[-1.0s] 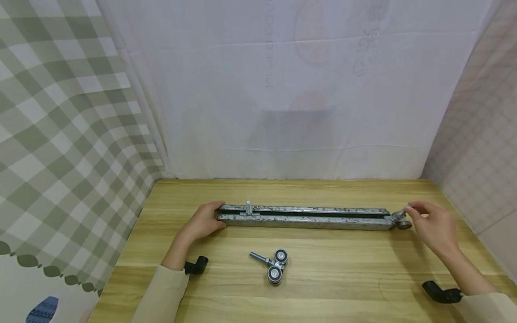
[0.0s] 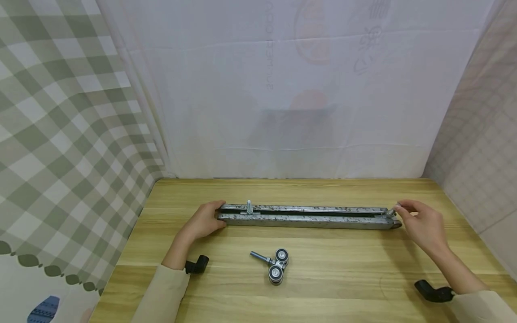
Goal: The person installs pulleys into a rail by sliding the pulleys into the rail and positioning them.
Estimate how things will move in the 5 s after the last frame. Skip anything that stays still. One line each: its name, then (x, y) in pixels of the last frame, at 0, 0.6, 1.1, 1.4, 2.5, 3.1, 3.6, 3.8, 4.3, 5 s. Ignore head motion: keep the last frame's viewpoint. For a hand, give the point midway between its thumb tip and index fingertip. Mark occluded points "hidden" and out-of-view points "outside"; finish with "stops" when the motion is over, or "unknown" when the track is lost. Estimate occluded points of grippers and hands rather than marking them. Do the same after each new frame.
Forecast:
silver four-wheel pulley with bolt: (389, 216) (384, 214) (377, 214) (374, 214) (358, 214) (350, 214) (343, 213) (340, 213) (334, 213) (325, 213)
right hand: (405, 206) (399, 205) (393, 205) (389, 204) (372, 206) (362, 206) (354, 205) (351, 205) (345, 206) (336, 207)

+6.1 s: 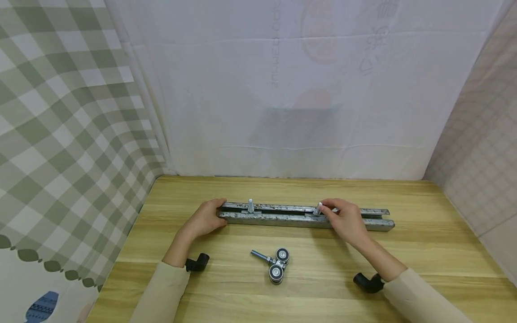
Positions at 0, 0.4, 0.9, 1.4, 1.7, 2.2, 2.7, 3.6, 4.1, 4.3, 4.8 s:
right hand: (326, 207) (322, 206) (319, 206) (318, 206) (317, 205) (315, 205) (314, 203) (270, 237) (253, 256) (256, 261) (262, 259)

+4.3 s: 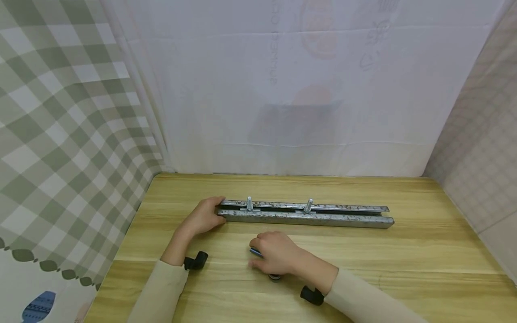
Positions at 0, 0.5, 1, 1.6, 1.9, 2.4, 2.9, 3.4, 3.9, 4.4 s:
silver four-wheel pulley with bolt: (275, 263) (276, 265) (283, 271) (293, 271) (294, 271) (296, 271) (303, 268) (316, 262) (329, 258) (341, 254)
right hand: (255, 260) (261, 258) (268, 259) (296, 267) (301, 269) (305, 269) (312, 264) (327, 260) (341, 257) (357, 254)

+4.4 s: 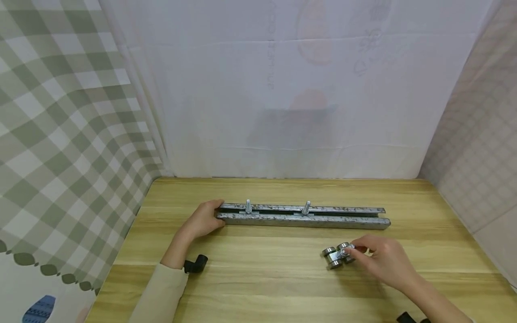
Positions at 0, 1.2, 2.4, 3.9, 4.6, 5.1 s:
silver four-wheel pulley with bolt: (339, 255) (366, 247) (390, 240) (406, 224) (399, 218) (396, 217)
right hand: (354, 254) (383, 243) (412, 233) (426, 213) (418, 206) (413, 207)

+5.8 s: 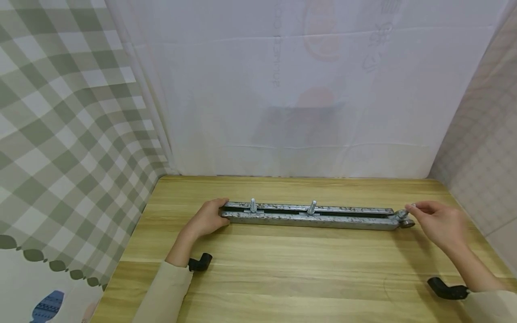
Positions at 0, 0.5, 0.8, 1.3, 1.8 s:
silver four-wheel pulley with bolt: (400, 218) (395, 217) (391, 215) (383, 216) (374, 215)
right hand: (418, 209) (411, 209) (406, 208) (398, 207) (388, 206)

